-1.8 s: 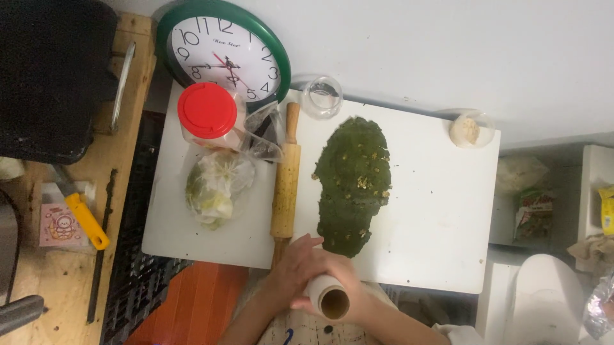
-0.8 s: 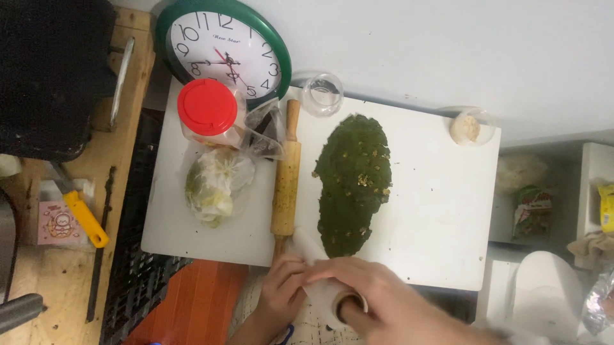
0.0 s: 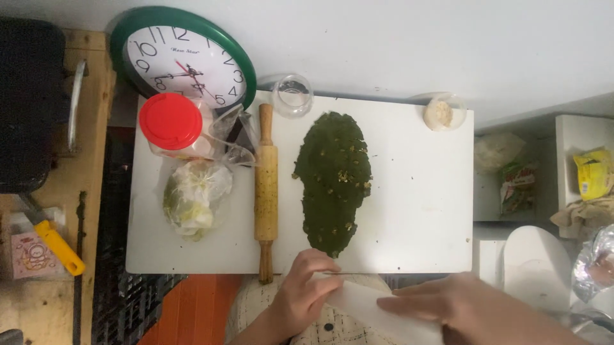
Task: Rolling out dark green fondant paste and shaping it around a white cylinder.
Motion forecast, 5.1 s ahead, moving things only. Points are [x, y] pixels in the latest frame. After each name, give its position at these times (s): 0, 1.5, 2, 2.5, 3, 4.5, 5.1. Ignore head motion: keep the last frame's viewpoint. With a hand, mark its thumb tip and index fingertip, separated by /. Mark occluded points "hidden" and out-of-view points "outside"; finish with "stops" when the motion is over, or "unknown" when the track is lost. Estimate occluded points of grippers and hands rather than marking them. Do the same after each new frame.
white paper roll with cardboard core: [384, 311] [426, 147] [377, 77] [366, 83] [365, 85] [364, 85] [364, 79]
left hand: [340, 288]/[339, 283] [377, 181]/[381, 148] [354, 111]/[357, 92] [349, 106]/[351, 94] [350, 104]/[352, 94] [367, 100]/[365, 83] [304, 154]/[310, 129]
right hand: [422, 322]/[382, 305] [396, 143]/[407, 144] [362, 59]/[371, 65] [351, 64]/[361, 69] [349, 67]/[360, 70] [345, 67]/[354, 70] [348, 64]/[359, 67]

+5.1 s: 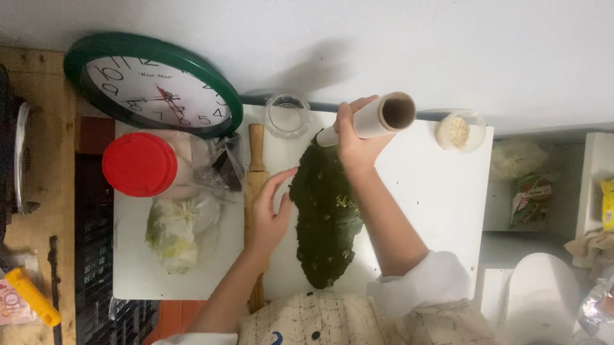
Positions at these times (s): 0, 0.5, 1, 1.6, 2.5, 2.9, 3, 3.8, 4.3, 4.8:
white paper roll with cardboard core: [357, 125] [361, 129] [478, 243] [459, 250] [454, 256] [454, 253] [456, 252] [472, 245] [476, 253] [463, 305]
small green fondant disc: hidden hidden hidden [332, 269] [325, 266] [333, 260] [336, 256] [354, 241] hidden hidden
left hand: [287, 197]/[295, 170] [286, 214]/[296, 194] [296, 258]/[300, 230] [314, 297]/[327, 268] [307, 276]/[312, 268] [296, 232]/[298, 227] [292, 217]/[292, 211] [295, 171]/[294, 169] [309, 217]/[333, 206] [342, 293]/[351, 264]
right hand: [340, 105]/[352, 111] [351, 104]/[361, 109] [559, 229]/[543, 258] [532, 224]/[529, 257] [534, 235]/[528, 267] [525, 231]/[522, 257] [526, 232]/[524, 255] [544, 230]/[538, 251] [546, 239]/[537, 260] [583, 315]/[557, 344]

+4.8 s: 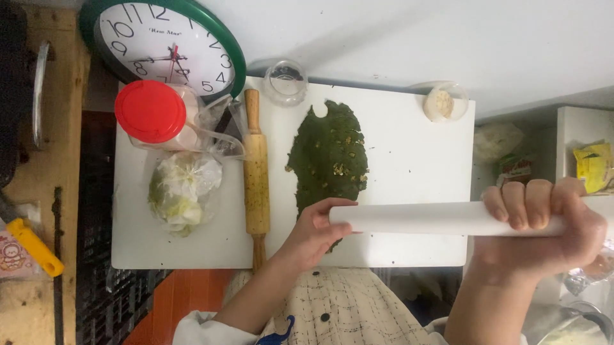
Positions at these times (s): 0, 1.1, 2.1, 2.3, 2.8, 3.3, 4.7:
white paper roll with cardboard core: [465, 218] [408, 240] [346, 312] [342, 303] [318, 272] [302, 250] [259, 203]
small green fondant disc: hidden [345, 246] outside [437, 329] [419, 281] [407, 252] hidden
left hand: [350, 228]/[356, 206] [389, 260]/[375, 220] [428, 343]/[410, 329] [421, 322]/[408, 305] [385, 282]/[377, 273] [374, 259]/[365, 252] [359, 239]/[353, 223]
right hand: [572, 204]/[552, 234] [472, 216]/[468, 236] outside/[451, 337] outside/[433, 324] [418, 304]/[415, 267] [412, 272]/[402, 247] [391, 211]/[350, 206]

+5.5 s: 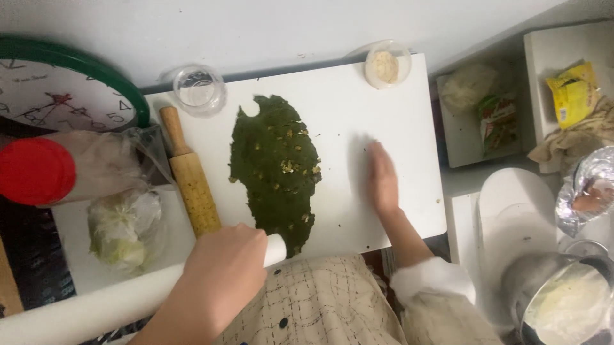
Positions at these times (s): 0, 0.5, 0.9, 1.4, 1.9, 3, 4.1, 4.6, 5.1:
white paper roll with cardboard core: [144, 295] [146, 308] [139, 318] [237, 293] [287, 262] [291, 264] outside outside [293, 341]
small green fondant disc: hidden [366, 170] [366, 172] [357, 196] stops
left hand: [253, 270]/[251, 262] [245, 294]/[239, 283] [253, 289]/[243, 278] [279, 285]/[270, 274] [261, 261]/[269, 230] [309, 270]/[297, 228] outside/[336, 302] outside/[342, 300] outside/[350, 317]
right hand: [371, 165]/[374, 142] [369, 186]/[375, 159] [366, 192]/[374, 162] [305, 288]/[302, 227] [279, 307]/[272, 290] [356, 289]/[350, 245] outside outside [385, 343]/outside

